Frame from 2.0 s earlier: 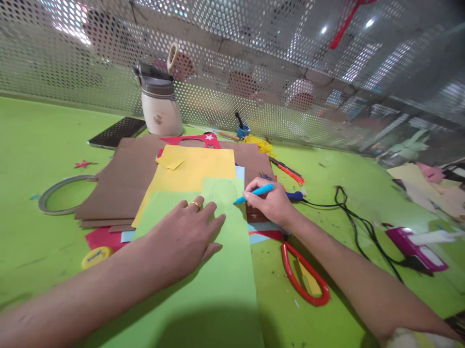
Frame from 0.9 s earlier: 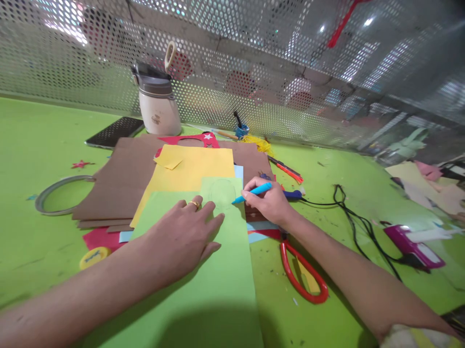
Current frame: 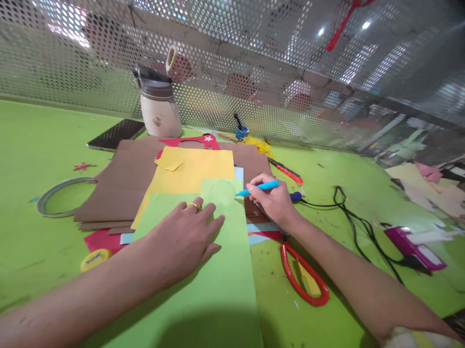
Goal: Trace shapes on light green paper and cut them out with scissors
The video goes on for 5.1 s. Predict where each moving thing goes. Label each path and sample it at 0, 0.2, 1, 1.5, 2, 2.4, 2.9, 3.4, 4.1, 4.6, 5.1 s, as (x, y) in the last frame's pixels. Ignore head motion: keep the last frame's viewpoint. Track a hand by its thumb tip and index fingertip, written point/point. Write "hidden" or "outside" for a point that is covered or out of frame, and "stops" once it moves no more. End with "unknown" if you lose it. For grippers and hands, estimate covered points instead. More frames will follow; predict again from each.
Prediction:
blue pen: (259, 188) (271, 179) (251, 179) (258, 181) hidden hidden (283, 287) (282, 284) (272, 265) (271, 271) (277, 269)
large light green paper sheet: (202, 273) (202, 273) (199, 273) (182, 276) (171, 333) outside (172, 306) (178, 298) (177, 285) (177, 288) (180, 280)
left hand: (216, 243)/(219, 226) (216, 243)/(219, 226) (215, 246)/(216, 229) (199, 181)/(195, 171) (197, 196)/(189, 205) (189, 192)/(178, 203) (182, 182)/(170, 191) (184, 182)/(168, 191) (178, 187)/(174, 188) (182, 191)/(176, 192) (174, 172)/(162, 186)
right hand: (247, 184)/(248, 189) (256, 172)/(250, 170) (237, 178)/(237, 172) (241, 173)/(242, 164) (258, 169)/(256, 158) (260, 200)/(261, 178) (240, 223)/(248, 200) (239, 231)/(246, 208) (236, 230)/(243, 209) (235, 233)/(242, 210) (241, 220)/(244, 207)

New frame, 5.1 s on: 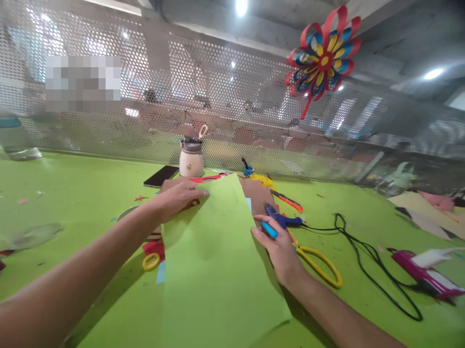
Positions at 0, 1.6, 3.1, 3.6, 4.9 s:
blue pen: (267, 229) (252, 202) (252, 213) stops
red and yellow handled scissors: (301, 254) (301, 254) (319, 281) (267, 283) (274, 279)
large light green paper sheet: (217, 259) (173, 189) (208, 213) (199, 205) (200, 216)
left hand: (212, 195)/(204, 204) (151, 227)/(159, 221) (186, 206)/(197, 198) (178, 203)/(188, 186) (177, 208)/(188, 195)
right hand: (253, 228)/(254, 221) (247, 203)/(245, 196) (307, 288)/(294, 264) (256, 286)/(245, 273) (275, 290)/(258, 273)

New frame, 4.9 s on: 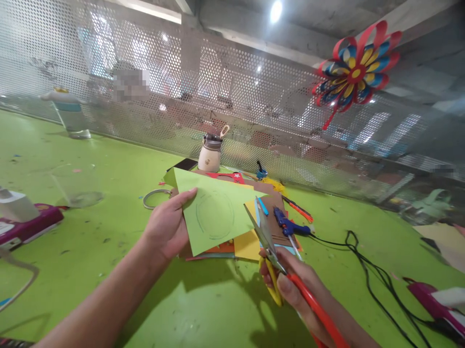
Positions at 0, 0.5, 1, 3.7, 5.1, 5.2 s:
red and yellow handled scissors: (278, 266) (276, 269) (275, 273) (316, 283) (307, 283) (303, 282)
large light green paper sheet: (217, 204) (226, 217) (226, 220) (253, 263) (254, 273) (250, 274)
left hand: (199, 193)/(209, 184) (210, 203)/(221, 194) (216, 207)/(223, 197) (240, 229)/(245, 233) (245, 233)/(250, 238) (246, 232)/(249, 238)
right hand: (277, 275)/(263, 262) (276, 271)/(261, 271) (274, 276)/(262, 277) (317, 295)/(319, 314) (305, 308)/(298, 299) (300, 304)/(299, 298)

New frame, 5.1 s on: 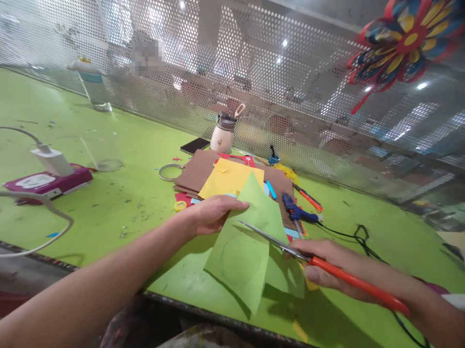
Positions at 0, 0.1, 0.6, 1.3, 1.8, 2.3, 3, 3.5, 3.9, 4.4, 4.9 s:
red and yellow handled scissors: (305, 257) (302, 256) (294, 244) (286, 229) (278, 218) (290, 228) (276, 233) (292, 210) (305, 211) (298, 210) (290, 212)
large light green paper sheet: (254, 240) (251, 240) (246, 232) (255, 222) (251, 221) (265, 231) stops
small green paper square with traced circle: hidden hidden hidden hidden hidden (199, 169) (214, 168) (242, 196) (256, 203) (254, 201) (250, 202)
left hand: (250, 208)/(253, 213) (251, 207)/(253, 213) (246, 193)/(250, 196) (239, 226)/(244, 217) (235, 235)/(239, 225) (193, 165)/(198, 160) (212, 158)/(216, 160) (242, 196)/(244, 185) (258, 201)/(261, 191) (257, 202)/(252, 198) (247, 201)/(247, 200)
right hand: (300, 276)/(294, 270) (296, 273)/(295, 270) (283, 251)/(294, 256) (282, 228)/(286, 245) (267, 217)/(276, 232) (280, 233)/(286, 244) (271, 230)/(273, 224) (287, 206)/(279, 211) (285, 210)/(290, 199) (276, 211)/(282, 199) (273, 211)/(278, 198)

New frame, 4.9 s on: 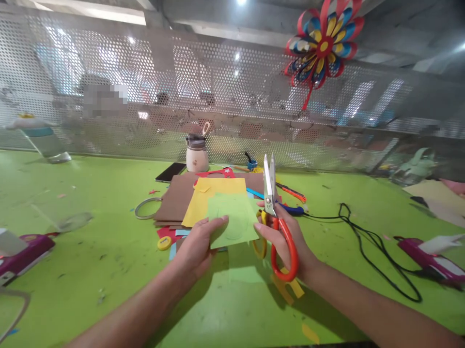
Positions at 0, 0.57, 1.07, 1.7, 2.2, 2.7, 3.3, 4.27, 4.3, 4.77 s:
red and yellow handled scissors: (272, 218) (270, 217) (271, 219) (255, 234) (254, 238) stops
small green paper square with traced circle: (233, 219) (232, 218) (234, 223) (205, 199) (214, 197) (214, 200) stops
left hand: (231, 219)/(231, 218) (234, 221)/(234, 217) (234, 222)/(234, 220) (206, 198)/(208, 188) (217, 196)/(215, 187) (219, 205)/(216, 189) (218, 204)/(212, 188) (220, 204)/(219, 191) stops
right hand: (256, 223)/(259, 208) (254, 222)/(257, 207) (256, 226)/(257, 209) (248, 237)/(240, 228) unknown

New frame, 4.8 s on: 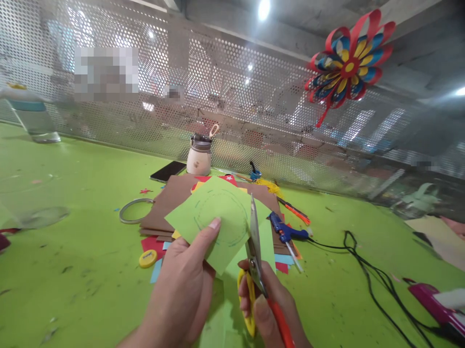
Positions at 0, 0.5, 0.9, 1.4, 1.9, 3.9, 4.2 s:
right hand: (258, 296)/(238, 269) (248, 286)/(238, 272) (259, 294)/(239, 269) (258, 292)/(239, 272) (258, 293)/(239, 274) (254, 288)/(239, 279) (258, 290)/(239, 278)

